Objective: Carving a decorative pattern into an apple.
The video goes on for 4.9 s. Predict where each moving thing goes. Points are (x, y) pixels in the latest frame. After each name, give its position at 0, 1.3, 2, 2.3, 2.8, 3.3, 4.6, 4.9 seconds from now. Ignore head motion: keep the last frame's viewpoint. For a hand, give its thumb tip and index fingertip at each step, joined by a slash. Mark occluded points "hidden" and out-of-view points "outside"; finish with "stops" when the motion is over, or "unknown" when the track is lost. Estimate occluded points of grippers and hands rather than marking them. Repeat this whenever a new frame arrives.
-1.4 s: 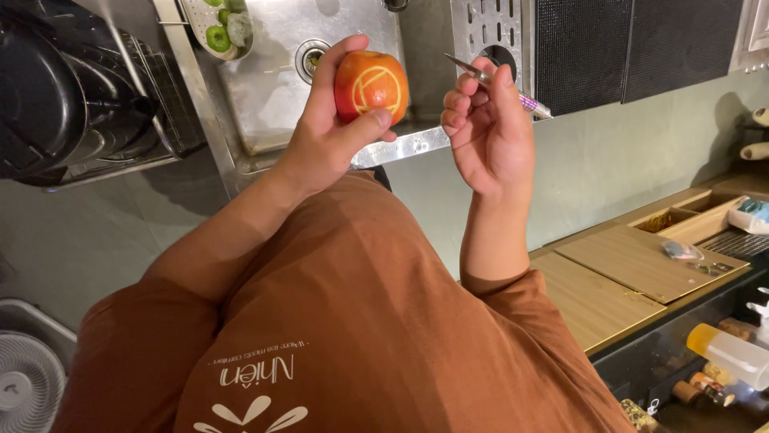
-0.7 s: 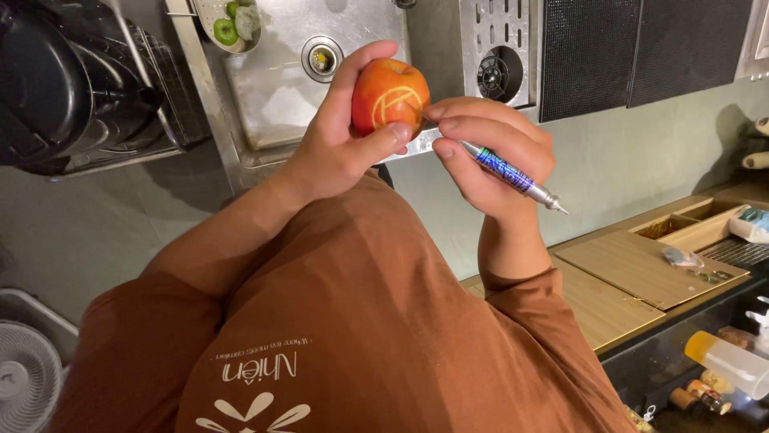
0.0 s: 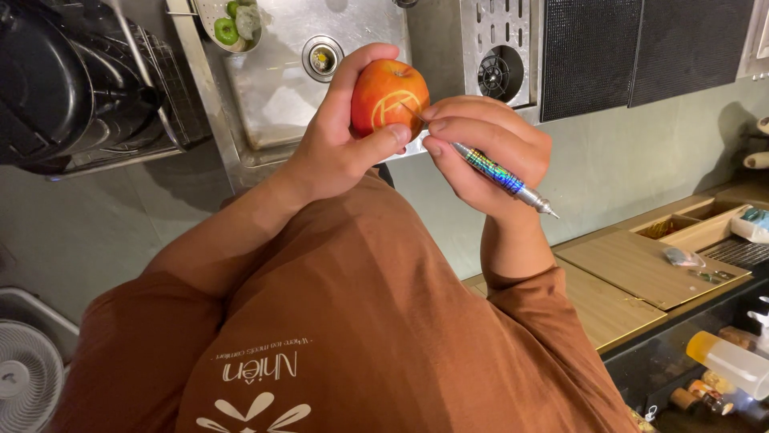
right hand: (427, 134)/(441, 127) (436, 135)/(449, 132) (436, 132)/(449, 129) (431, 144)/(446, 139) (422, 141)/(438, 137) (423, 141)/(440, 137) (433, 146)/(452, 141) (443, 143)/(457, 134)

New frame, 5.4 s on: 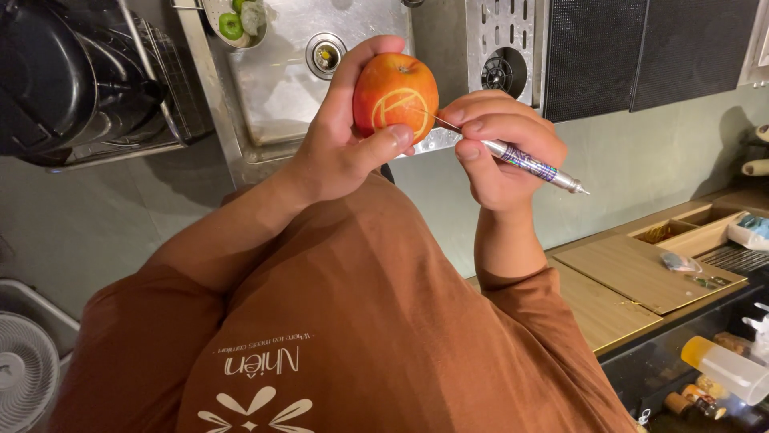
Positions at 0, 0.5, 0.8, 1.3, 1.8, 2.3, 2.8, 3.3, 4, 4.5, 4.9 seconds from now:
red-orange carved apple: (396, 96) (397, 96) (397, 98) (396, 96) (391, 87) (369, 68) (383, 84) (385, 90) (387, 94) stops
carving knife with iridescent handle: (503, 152) (502, 153) (505, 148) (517, 125) (477, 128) (501, 86) (511, 91) (503, 126) (477, 155) (478, 158) (479, 163)
left hand: (404, 132)/(392, 50) (405, 133)/(392, 51) (405, 136)/(393, 48) (411, 139)/(389, 51) (401, 130)/(379, 44) (375, 98)/(351, 28) (390, 107)/(380, 36) (394, 118)/(387, 42) (398, 126)/(394, 49) stops
right hand: (460, 137)/(472, 129) (457, 140)/(471, 130) (455, 138)/(468, 130) (496, 138)/(492, 115) (415, 110)/(448, 95) (473, 67)/(486, 43) (516, 79)/(495, 59) (485, 116)/(481, 90) (434, 137)/(443, 123) (433, 136)/(443, 126) (436, 137)/(446, 128)

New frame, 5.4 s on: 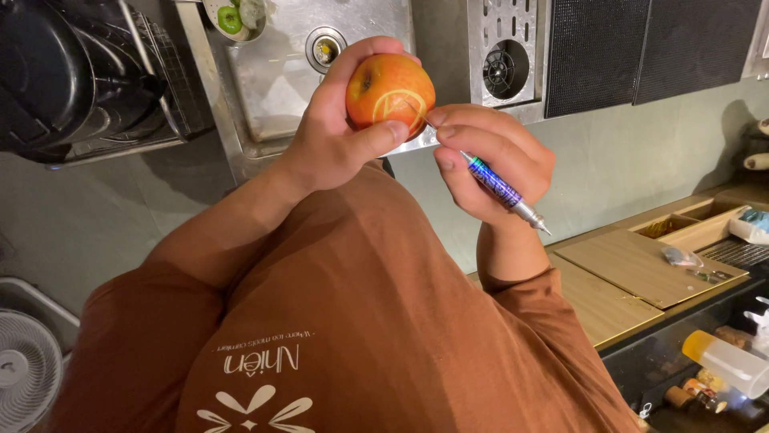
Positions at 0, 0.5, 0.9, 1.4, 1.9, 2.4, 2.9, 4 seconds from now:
carving knife with iridescent handle: (479, 170) (487, 173) (488, 170) (501, 172) (466, 186) stops
left hand: (400, 127)/(394, 55) (403, 130)/(395, 55) (401, 129)/(388, 52) (392, 118)/(380, 45) (396, 135)/(383, 50) (398, 136)/(384, 50) (396, 131)/(385, 49) (394, 128)/(391, 47)
right hand: (439, 139)/(449, 133) (449, 144)/(456, 138) (450, 140)/(454, 134) (471, 164)/(484, 137) (413, 167)/(436, 148) (416, 168)/(437, 151) (419, 157)/(436, 146) (424, 147)/(437, 145)

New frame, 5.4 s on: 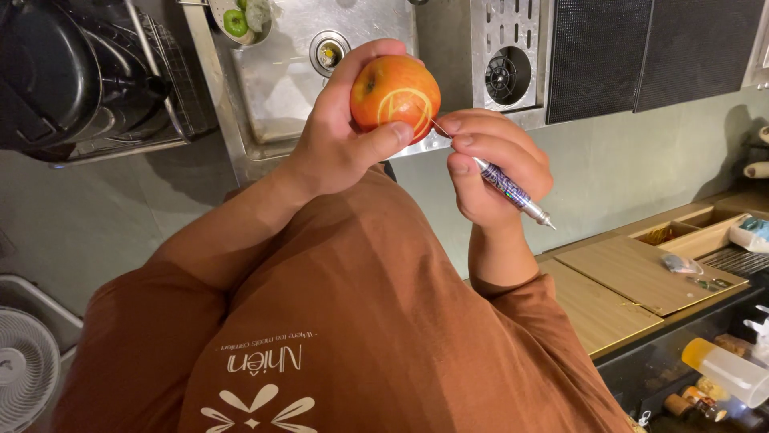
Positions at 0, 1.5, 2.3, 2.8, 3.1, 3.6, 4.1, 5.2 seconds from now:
red-orange carved apple: (395, 99) (394, 98) (369, 71) (353, 73) (350, 69) (360, 79) (359, 64) (409, 72)
carving knife with iridescent handle: (489, 172) (487, 130) (483, 138) (538, 343) (528, 335) (606, 311) (581, 325) (543, 135)
left hand: (404, 129)/(396, 54) (409, 141)/(391, 55) (387, 103)/(361, 30) (335, 82)/(350, 25) (337, 83)/(352, 22) (340, 88)/(354, 27) (345, 84)/(351, 18) (406, 95)/(411, 32)
right hand: (453, 151)/(462, 141) (481, 131)/(465, 116) (454, 109)/(465, 98) (485, 259)/(542, 254) (494, 280)/(543, 276) (534, 288)/(593, 306) (538, 261)/(589, 222) (516, 107)/(529, 96)

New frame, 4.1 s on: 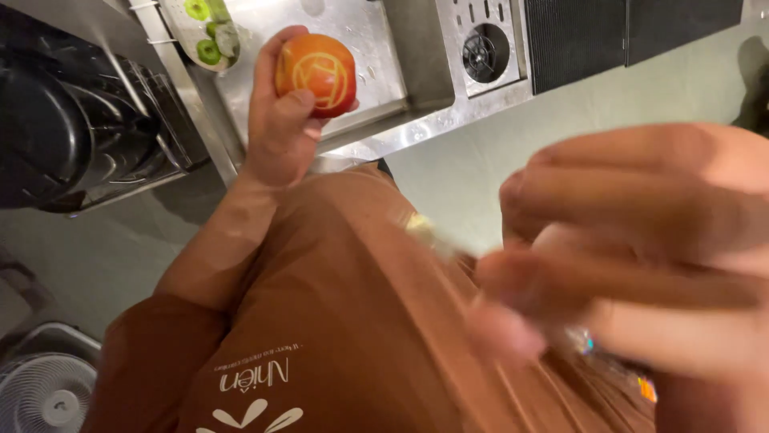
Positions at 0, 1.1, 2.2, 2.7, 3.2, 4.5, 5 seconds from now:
red-orange carved apple: (316, 76) (370, 73) (418, 43) (418, 54) (440, 82) (409, 76) (372, 103)
carving knife with iridescent handle: (535, 310) (515, 114) outside outside outside hidden (706, 299)
left hand: (303, 97)/(302, 32) (371, 97)/(367, 34) (414, 48)/(425, 12) (421, 45)/(432, 23) (443, 76)/(451, 56) (412, 73)/(417, 55) (368, 104)/(363, 66)
right hand: (492, 250)/(527, 205) (484, 90)/(495, 77) outside unknown

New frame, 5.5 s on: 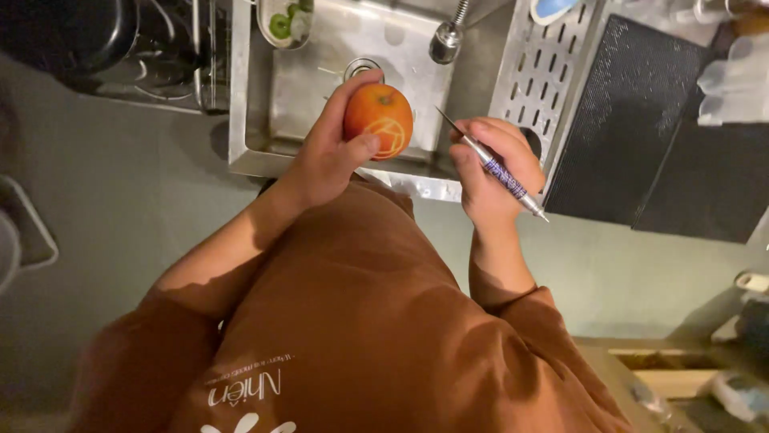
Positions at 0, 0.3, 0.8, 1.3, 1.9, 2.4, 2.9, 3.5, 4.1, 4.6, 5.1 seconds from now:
red-orange carved apple: (379, 120) (370, 125) (333, 135) (341, 135) (333, 146) (325, 134) stops
carving knife with iridescent handle: (493, 165) (463, 173) (423, 178) (419, 179) (409, 185) (404, 183) (401, 184) (401, 189) stops
left hand: (377, 139)/(377, 77) (361, 132)/(365, 84) (291, 120)/(322, 92) (292, 118)/(339, 90) (289, 132)/(334, 101) (349, 165)/(323, 93) (345, 154)/(318, 95) (345, 158)/(318, 102) (347, 160)/(319, 104) (346, 156)/(317, 106) (347, 157)/(312, 107)
right hand: (448, 147)/(466, 133) (424, 157)/(441, 140) (376, 171)/(392, 155) (375, 169)/(393, 162) (368, 174)/(377, 171) (364, 171)/(372, 170) stops

